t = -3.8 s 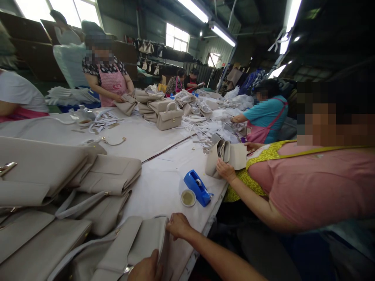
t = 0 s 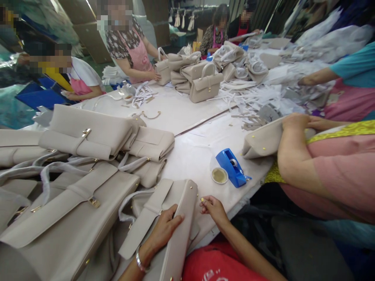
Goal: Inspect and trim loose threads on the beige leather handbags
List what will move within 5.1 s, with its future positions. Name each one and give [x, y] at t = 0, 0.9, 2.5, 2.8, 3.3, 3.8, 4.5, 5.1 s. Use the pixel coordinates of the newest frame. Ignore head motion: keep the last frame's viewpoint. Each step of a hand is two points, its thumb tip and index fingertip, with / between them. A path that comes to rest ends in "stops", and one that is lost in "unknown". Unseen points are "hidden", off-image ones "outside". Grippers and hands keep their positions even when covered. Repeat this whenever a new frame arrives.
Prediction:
beige leather handbag with gold clasp: [164, 226] [166, 225] [158, 226] [173, 224] [178, 219] [183, 204] [184, 207] [181, 235]
small yellow cleaning wad: [202, 201] hidden [201, 194] hidden hidden hidden [184, 190] [182, 197]
left hand: [184, 215]/[185, 216] [186, 217]/[185, 222] [152, 210]/[157, 201] [187, 198]/[184, 196] [154, 213]/[155, 212] [169, 216]/[164, 201] [164, 217]/[170, 207] [150, 243]/[162, 234]
right hand: [200, 200]/[201, 202] [197, 207]/[200, 209] [203, 194]/[197, 189] [212, 203]/[210, 205] [205, 210]/[206, 212] [186, 196]/[182, 197] [186, 191]/[187, 193] [183, 197]/[185, 198]

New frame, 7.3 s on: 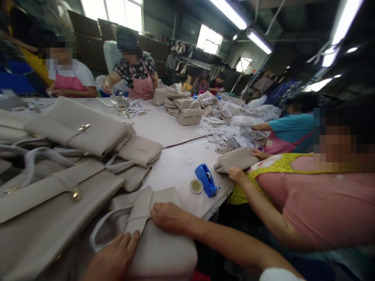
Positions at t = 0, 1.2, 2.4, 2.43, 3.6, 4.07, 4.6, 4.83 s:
small yellow cleaning wad: hidden [151, 209] [157, 206] [157, 206] [171, 207] [166, 212] [168, 209] [168, 208]
right hand: [158, 215]/[157, 213] [154, 206]/[151, 207] [159, 207]/[160, 210] [159, 207]/[160, 209] [171, 205]/[172, 206] [169, 211]/[162, 216] [168, 211]/[165, 213] [168, 210]/[166, 210]

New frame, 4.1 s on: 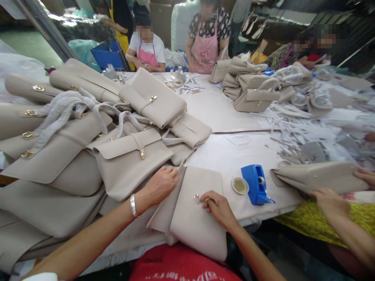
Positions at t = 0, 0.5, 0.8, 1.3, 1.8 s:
beige leather handbag with gold clasp: [196, 212] [197, 214] [197, 214] [197, 222] [180, 232]
small yellow cleaning wad: [206, 200] [207, 197] [208, 197] [216, 198] [221, 203]
right hand: [209, 201]/[201, 202] [207, 199]/[203, 200] [208, 199]/[206, 198] [214, 198]/[214, 194] [224, 205]/[220, 198]

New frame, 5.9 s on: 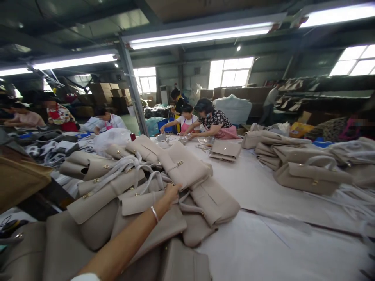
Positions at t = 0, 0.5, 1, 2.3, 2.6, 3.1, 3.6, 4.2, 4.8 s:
beige leather handbag with gold clasp: [183, 165] [185, 166] outside outside outside outside outside outside outside
left hand: [183, 187]/[179, 185] [183, 179]/[181, 179] [160, 259]/[170, 249] outside/[168, 279] outside/[170, 278] outside/[169, 280] outside outside/[170, 280] outside/[169, 276]

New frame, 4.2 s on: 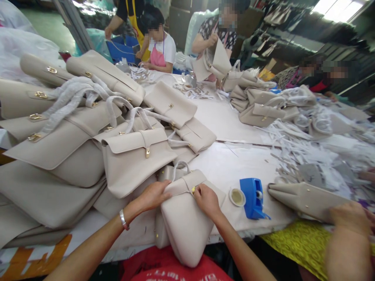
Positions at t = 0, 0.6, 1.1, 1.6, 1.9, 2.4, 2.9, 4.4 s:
beige leather handbag with gold clasp: [189, 214] [188, 210] [186, 210] [187, 209] [186, 208] [191, 201] stops
small yellow cleaning wad: [193, 190] [193, 188] [202, 185] [193, 191] [197, 204] [202, 205] [213, 219] hidden
left hand: [170, 195]/[173, 186] [168, 193]/[171, 184] [169, 192]/[172, 185] [170, 192]/[173, 184] [170, 191]/[171, 183] [205, 208]/[204, 201] [218, 220]/[214, 224] [204, 249]/[202, 245]
right hand: [197, 191]/[197, 196] [196, 188]/[196, 193] [205, 187]/[204, 191] [198, 192]/[197, 195] [201, 204]/[199, 206] [203, 206]/[202, 210] [216, 218]/[212, 214] [216, 244]/[209, 245]

